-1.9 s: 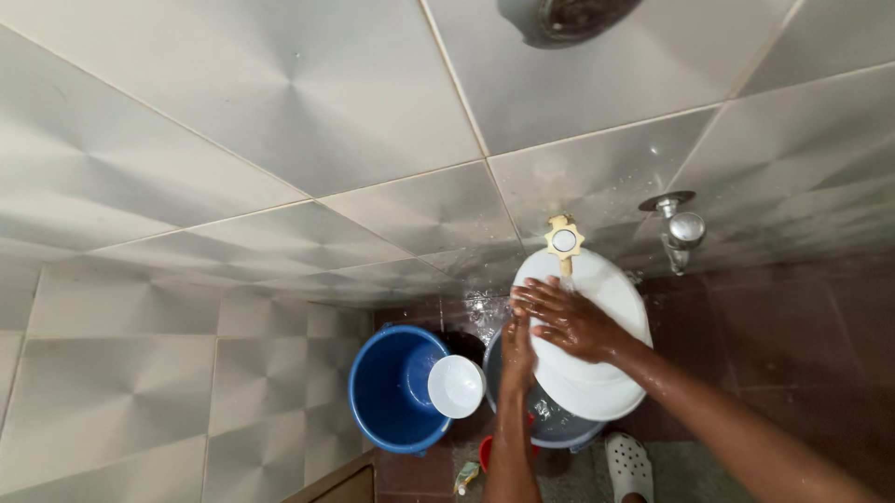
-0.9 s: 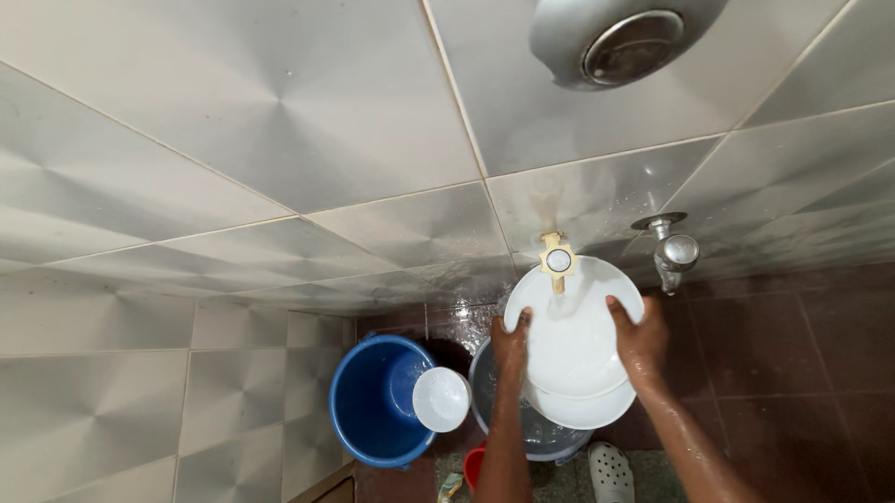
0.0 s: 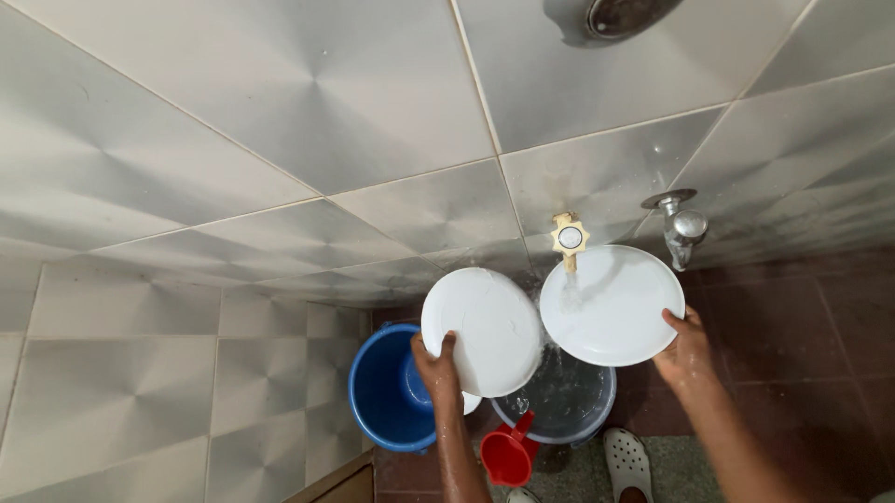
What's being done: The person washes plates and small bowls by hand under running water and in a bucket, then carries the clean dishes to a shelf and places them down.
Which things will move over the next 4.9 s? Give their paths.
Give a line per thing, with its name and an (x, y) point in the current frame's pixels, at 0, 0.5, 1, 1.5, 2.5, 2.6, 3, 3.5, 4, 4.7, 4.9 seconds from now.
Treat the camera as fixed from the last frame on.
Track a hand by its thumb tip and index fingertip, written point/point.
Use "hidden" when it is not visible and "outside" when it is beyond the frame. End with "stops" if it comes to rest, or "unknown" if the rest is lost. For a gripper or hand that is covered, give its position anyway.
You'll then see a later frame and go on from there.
white plate: (481, 331) (566, 332) (598, 360) (580, 348) (642, 357) (660, 348) (634, 327) (566, 315) (562, 324) (744, 343) (718, 333)
white plate: (611, 305) (562, 311) (582, 324) (565, 319) (559, 293) (571, 296) (543, 314) (558, 302) (561, 313) (608, 333) (589, 313)
left hand: (452, 335)/(430, 328) (496, 319)/(514, 338) (518, 321)/(532, 350) (499, 322)/(504, 352) (579, 321)/(592, 308) (577, 332)/(583, 324) (531, 348)/(540, 346) (529, 355)/(532, 339) (519, 340)/(495, 330) (558, 307)/(555, 311) (558, 307)/(557, 297)
right hand: (663, 311)/(662, 294) (620, 317)/(619, 297) (560, 279)/(578, 252) (607, 292)/(613, 286) (662, 388)/(666, 357) (648, 397)/(626, 365) (631, 370)/(603, 353) (589, 355)/(586, 351) (596, 369)/(604, 357) (795, 363)/(808, 358) (789, 351)/(796, 353)

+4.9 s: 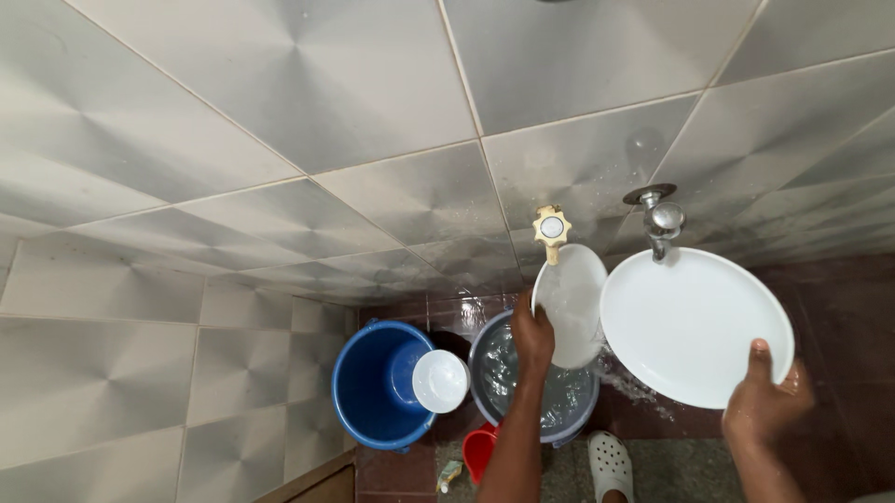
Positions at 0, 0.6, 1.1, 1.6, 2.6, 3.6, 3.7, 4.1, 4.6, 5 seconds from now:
white plate: (695, 327) (583, 302) (576, 307) (722, 331) (677, 374) (650, 405) (640, 406) (580, 396) (488, 360) (498, 349)
white plate: (571, 306) (512, 336) (530, 326) (559, 345) (546, 368) (532, 393) (538, 382) (555, 388) (487, 356) (498, 346)
left hand: (541, 300)/(540, 290) (475, 345)/(463, 334) (493, 325)/(497, 317) (494, 337)/(496, 334) (495, 383)/(488, 361) (474, 412)/(478, 393) (483, 416)/(489, 405) (495, 409)/(505, 407) (445, 389)/(430, 362) (462, 375)/(436, 347)
right hand: (762, 344)/(769, 346) (637, 289)/(633, 297) (629, 300)/(622, 301) (779, 385)/(763, 387) (699, 406)/(718, 399) (669, 448)/(692, 439) (664, 447)/(689, 439) (636, 427)/(627, 417) (550, 257)/(582, 201) (533, 239)/(544, 200)

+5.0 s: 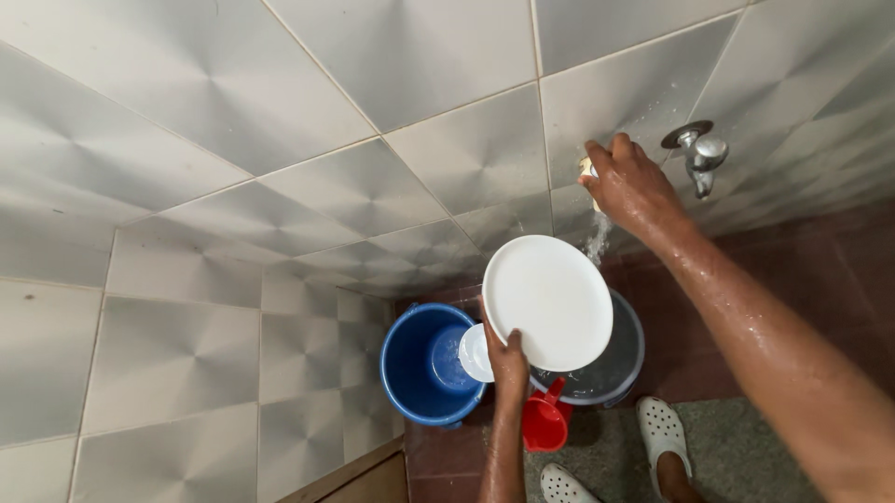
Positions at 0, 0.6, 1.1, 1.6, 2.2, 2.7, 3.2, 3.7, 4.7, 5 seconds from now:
white plate: (548, 305) (521, 287) (448, 340) (477, 336) (482, 334) (451, 350) (465, 349) (418, 361) (446, 386) (471, 381)
white plate: (548, 302) (518, 286) (447, 337) (476, 334) (482, 332) (451, 348) (464, 347) (416, 359) (445, 384) (471, 379)
stack of small white bowls: (477, 352) (477, 352) (477, 352) (498, 363) (490, 378) (480, 383) (484, 384) (444, 384) (462, 423) (484, 424)
red plastic mug: (544, 422) (544, 422) (544, 422) (544, 422) (544, 422) (541, 424) (529, 416) (518, 413) (515, 398) (509, 394)
grey-lavender bucket: (594, 349) (594, 349) (594, 349) (594, 349) (594, 349) (594, 349) (594, 349) (594, 349) (594, 349) (577, 335)
left hand: (517, 331)/(488, 309) (516, 340)/(506, 299) (415, 368)/(421, 361) (460, 368)/(466, 362) (481, 379)/(482, 364) (465, 391)/(467, 374) (466, 381)/(481, 379) (426, 395)/(439, 386) (446, 429)/(461, 426) (468, 421)/(480, 419)
right hand: (580, 186)/(587, 149) (611, 153)/(615, 175) (517, 356)/(535, 335) (520, 340)/(519, 337) (533, 341)/(528, 336) (554, 400)/(549, 387) (548, 394)/(553, 387) (525, 401)/(519, 384) (515, 360)/(516, 354) (526, 356)/(531, 352)

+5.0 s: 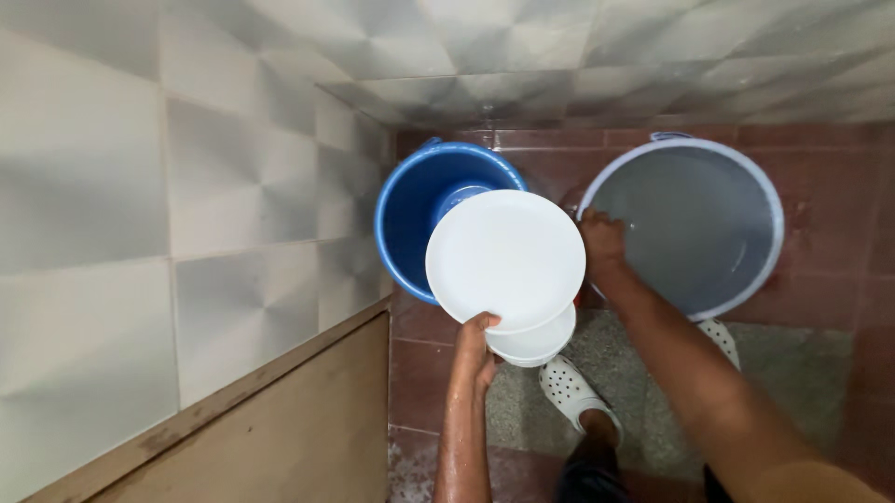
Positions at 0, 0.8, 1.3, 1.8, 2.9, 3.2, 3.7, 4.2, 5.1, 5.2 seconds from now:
white plate: (505, 263) (590, 261) (699, 258) (739, 243) (776, 246) (784, 251) (729, 261) (600, 285) (648, 246) (661, 239)
white plate: (505, 260) (591, 258) (700, 255) (740, 240) (777, 243) (785, 248) (731, 258) (601, 282) (649, 243) (663, 234)
stack of small white bowls: (534, 340) (587, 348) (680, 347) (710, 331) (739, 331) (743, 338) (692, 350) (575, 372) (616, 345) (627, 341)
grey-lavender bucket: (680, 229) (792, 200) (841, 185) (833, 184) (823, 203) (830, 217) (811, 199) (795, 187) hidden hidden
left hand: (494, 315)/(505, 311) (567, 309)/(560, 300) (665, 304)/(649, 297) (712, 277)/(690, 268) (747, 280)/(722, 272) (757, 282)/(726, 276) (704, 301)/(670, 285) (569, 325)/(558, 319) (603, 294)/(585, 270) (614, 284)/(592, 258)
right hand: (576, 238)/(583, 234) (697, 221)/(693, 206) (821, 217)/(812, 204) (833, 220)/(853, 179) (888, 253)/outside outside (860, 252)/(875, 218) (682, 254)/(673, 223) outside outside

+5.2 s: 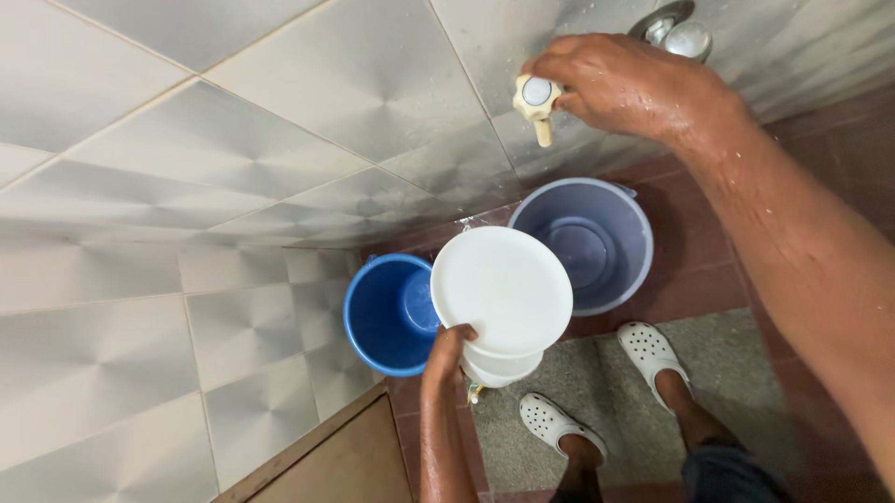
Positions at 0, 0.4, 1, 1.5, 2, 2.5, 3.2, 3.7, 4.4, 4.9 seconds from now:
white plate: (502, 292) (508, 263) (577, 202) (630, 185) (567, 253) (534, 314) (522, 294) (538, 292) (453, 328) (381, 379)
white plate: (502, 289) (508, 260) (576, 200) (630, 183) (566, 251) (534, 312) (521, 291) (537, 288) (451, 326) (383, 377)
stack of small white bowls: (502, 367) (526, 333) (587, 296) (606, 293) (566, 342) (536, 408) (528, 390) (549, 399) (481, 415) (413, 447)
left hand: (471, 332)/(469, 316) (491, 303)/(487, 294) (544, 257)/(552, 255) (571, 229)/(549, 238) (534, 287)/(525, 282) (494, 352)/(492, 343) (486, 329)/(488, 319) (492, 339)/(482, 329) (420, 374)/(426, 367) (369, 412)/(365, 402)
right hand: (554, 105)/(532, 67) (559, 168)/(548, 180) (616, 198)/(644, 144) (701, 185)/(737, 153) (630, 229)/(627, 224) (562, 253)/(577, 221) (516, 109)/(549, 68) (521, 297)/(536, 229) (558, 254)/(547, 261) (504, 407)/(504, 401)

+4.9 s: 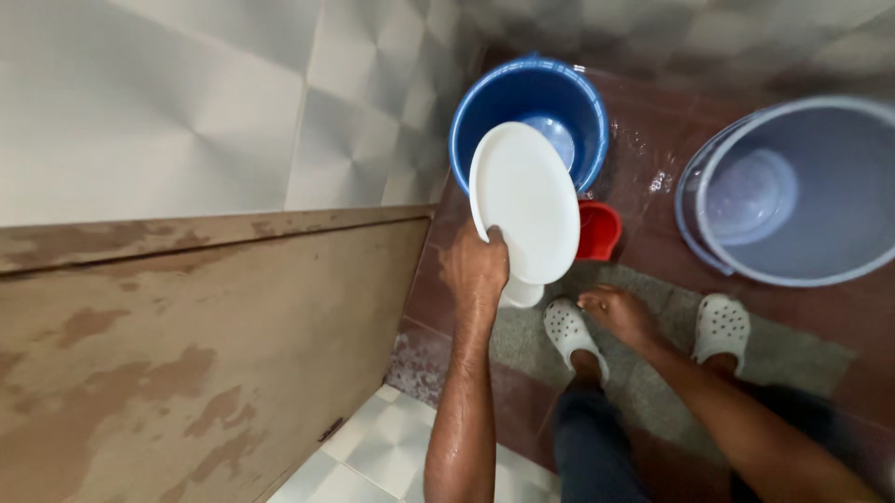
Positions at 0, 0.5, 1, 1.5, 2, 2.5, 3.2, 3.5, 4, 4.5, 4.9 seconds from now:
white plate: (523, 204) (477, 212) (460, 221) (458, 253) (414, 322) outside outside outside outside outside outside
white plate: (526, 203) (479, 212) (461, 221) (460, 253) (417, 321) outside outside outside outside outside outside
stack of small white bowls: (520, 292) (454, 273) (415, 261) (418, 303) (378, 394) outside outside outside outside outside outside
yellow-green dish soap pouch: (533, 270) (533, 270) (533, 270) (531, 274) (578, 303) (772, 466) (490, 463) (341, 437) (178, 313) (177, 386) outside
brown wooden door: (189, 356) (189, 356) (189, 356) (189, 356) (189, 356) (189, 356) (189, 356) (189, 356) (189, 356) outside outside
left hand: (495, 230)/(484, 218) (460, 243)/(449, 237) (445, 255)/(429, 239) (455, 297)/(429, 269) (432, 388)/(384, 350) outside outside outside outside outside outside
right hand: (583, 303)/(582, 298) (558, 284)/(551, 273) (554, 280)/(552, 276) (552, 281)/(551, 282) (612, 314)/(612, 309) (831, 462)/(823, 436) (506, 437)/(496, 425) (303, 378)/(286, 397) outside/(40, 307) (36, 367)/(71, 382) outside

